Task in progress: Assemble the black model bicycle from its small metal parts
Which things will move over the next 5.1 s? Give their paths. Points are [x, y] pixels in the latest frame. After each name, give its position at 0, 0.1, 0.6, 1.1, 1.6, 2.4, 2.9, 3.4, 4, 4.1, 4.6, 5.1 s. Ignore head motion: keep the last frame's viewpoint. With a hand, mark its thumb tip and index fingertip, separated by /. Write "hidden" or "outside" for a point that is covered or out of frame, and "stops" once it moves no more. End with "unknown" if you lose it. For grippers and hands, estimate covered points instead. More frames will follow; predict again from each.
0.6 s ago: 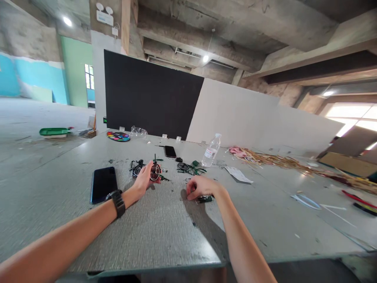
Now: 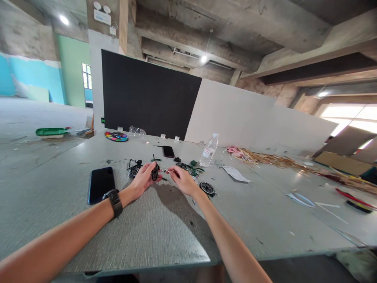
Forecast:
right hand: [170, 171]/[167, 173] [168, 172]/[166, 175] [164, 174]/[163, 178] stops

